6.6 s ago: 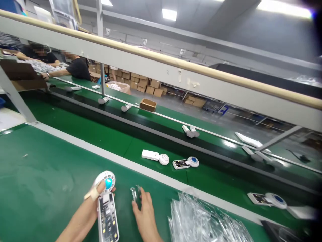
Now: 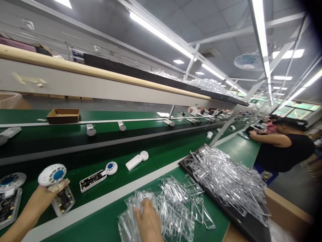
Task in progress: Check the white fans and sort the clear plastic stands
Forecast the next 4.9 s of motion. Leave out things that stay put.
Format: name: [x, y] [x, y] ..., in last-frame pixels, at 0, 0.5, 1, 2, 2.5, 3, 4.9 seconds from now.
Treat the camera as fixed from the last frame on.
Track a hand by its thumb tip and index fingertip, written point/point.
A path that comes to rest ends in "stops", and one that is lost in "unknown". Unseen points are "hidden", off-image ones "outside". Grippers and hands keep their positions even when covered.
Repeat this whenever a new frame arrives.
white handheld fan: [58, 190] [8, 187] [8, 187] hidden hidden hidden hidden
white handheld fan: [99, 177] [93, 179] [97, 196] [93, 234] hidden hidden hidden
white handheld fan: [137, 161] [137, 161] [137, 161] [137, 161] [137, 161] [106, 165] [135, 219]
bunch of clear plastic wrapped stands: [137, 216] [144, 205] stops
left hand: [68, 179]/[62, 180] [107, 172]/[105, 164] [99, 168]/[97, 167] unknown

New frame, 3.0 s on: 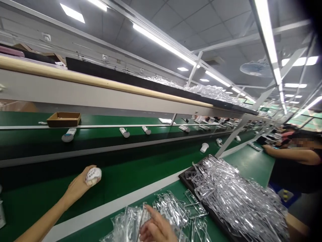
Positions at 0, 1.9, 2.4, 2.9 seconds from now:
white handheld fan: [90, 179] outside [84, 200] [64, 189]
bunch of clear plastic wrapped stands: [126, 227] [126, 227] [127, 241] [127, 241]

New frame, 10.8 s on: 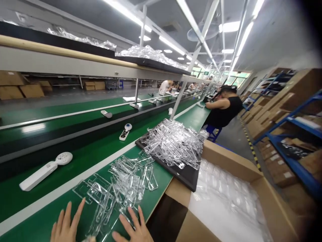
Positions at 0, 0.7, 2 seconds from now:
pile of clear plastic stands: [118, 190] [133, 171] [128, 171]
right hand: outside/[115, 228] [145, 202]/[139, 186] [132, 174]/[131, 170]

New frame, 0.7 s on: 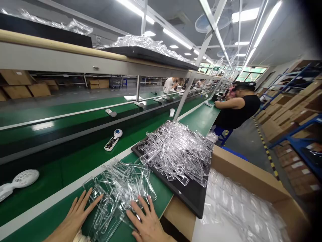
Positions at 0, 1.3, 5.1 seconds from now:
pile of clear plastic stands: [120, 192] [119, 192] [123, 177]
left hand: outside/[99, 195] [100, 234]/[109, 212] unknown
right hand: [135, 230]/[127, 210] [121, 192]/[120, 187] unknown

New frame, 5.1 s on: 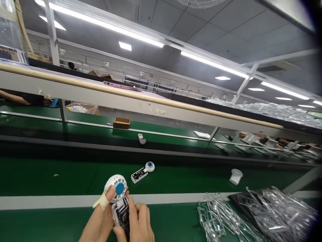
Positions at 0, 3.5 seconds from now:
white handheld fan: [119, 204] [179, 176]
right hand: [115, 221]/[128, 194] [250, 237]/[232, 223]

